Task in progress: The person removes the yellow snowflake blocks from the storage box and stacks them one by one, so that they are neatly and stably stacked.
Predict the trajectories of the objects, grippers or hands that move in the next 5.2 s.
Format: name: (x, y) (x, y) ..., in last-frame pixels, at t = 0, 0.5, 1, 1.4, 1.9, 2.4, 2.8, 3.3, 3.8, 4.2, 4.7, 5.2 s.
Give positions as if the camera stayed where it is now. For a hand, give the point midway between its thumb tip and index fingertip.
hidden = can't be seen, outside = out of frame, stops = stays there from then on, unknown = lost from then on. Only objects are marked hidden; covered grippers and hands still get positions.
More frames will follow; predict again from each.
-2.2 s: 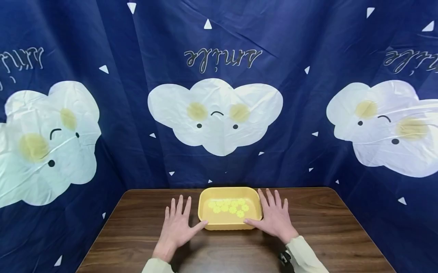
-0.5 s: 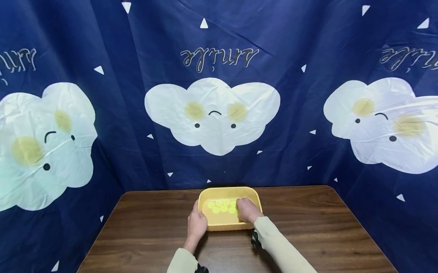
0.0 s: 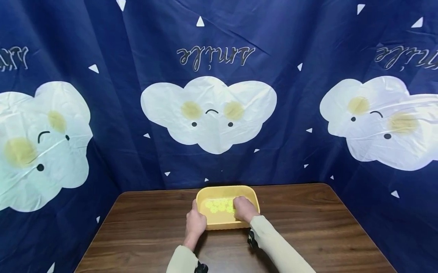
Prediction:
yellow snowflake block: hidden hidden (251, 186) (270, 193) (274, 208) (274, 209) stops
right hand: (233, 213) (231, 212) (246, 187) (267, 193) (271, 209) (272, 210) (271, 212) (272, 213) (269, 209) (247, 192) (224, 205) (223, 210)

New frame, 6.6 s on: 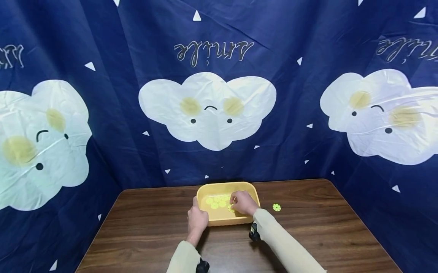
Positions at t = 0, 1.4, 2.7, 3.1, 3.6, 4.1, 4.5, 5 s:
yellow snowflake block: (231, 206) hidden (276, 206) stops

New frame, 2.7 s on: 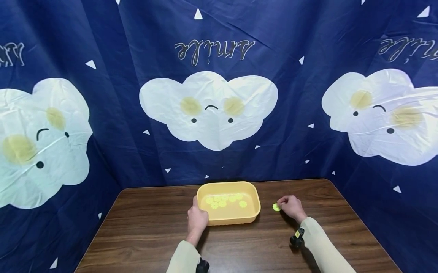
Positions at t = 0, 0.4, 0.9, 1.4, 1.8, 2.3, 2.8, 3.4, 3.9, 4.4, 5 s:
yellow snowflake block: (223, 204) (223, 204) (223, 204) (223, 204) (223, 204) (222, 203) (223, 204) (225, 204) (228, 202) (250, 180) (275, 193)
right hand: (274, 206) (274, 207) (266, 192) (229, 183) (217, 199) (216, 205) (217, 208) (219, 207) (222, 199) (245, 181) (270, 191)

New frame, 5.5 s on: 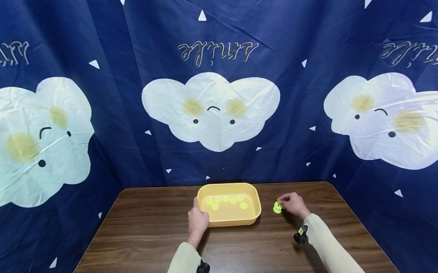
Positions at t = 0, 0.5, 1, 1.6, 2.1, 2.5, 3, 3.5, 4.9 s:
right hand: (274, 204) (274, 206) (274, 207) (274, 207) (273, 207) (273, 204) (244, 187) (216, 199) (211, 210)

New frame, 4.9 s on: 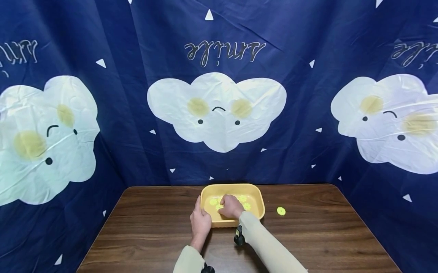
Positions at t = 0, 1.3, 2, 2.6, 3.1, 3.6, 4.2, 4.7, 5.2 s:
yellow snowflake block: (219, 207) (249, 192) (279, 194) (281, 208) stops
right hand: (215, 210) (245, 192) (274, 194) (277, 207) (277, 208) (277, 208) (278, 209) (277, 208) (276, 205)

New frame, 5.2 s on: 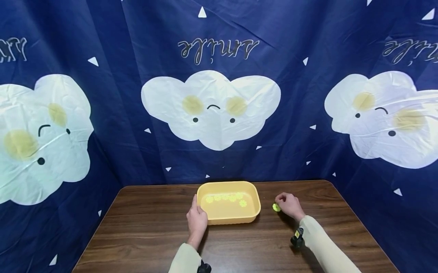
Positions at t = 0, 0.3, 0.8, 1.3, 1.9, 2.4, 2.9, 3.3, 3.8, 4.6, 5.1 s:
yellow snowflake block: (233, 198) (233, 198) (233, 198) (233, 198) (232, 197) (232, 197) (232, 197) (232, 197) (241, 193) (273, 197) (277, 204)
right hand: (272, 201) (263, 194) (231, 189) (226, 199) (228, 200) (226, 200) (226, 200) (225, 200) (236, 189) (269, 195) (274, 203)

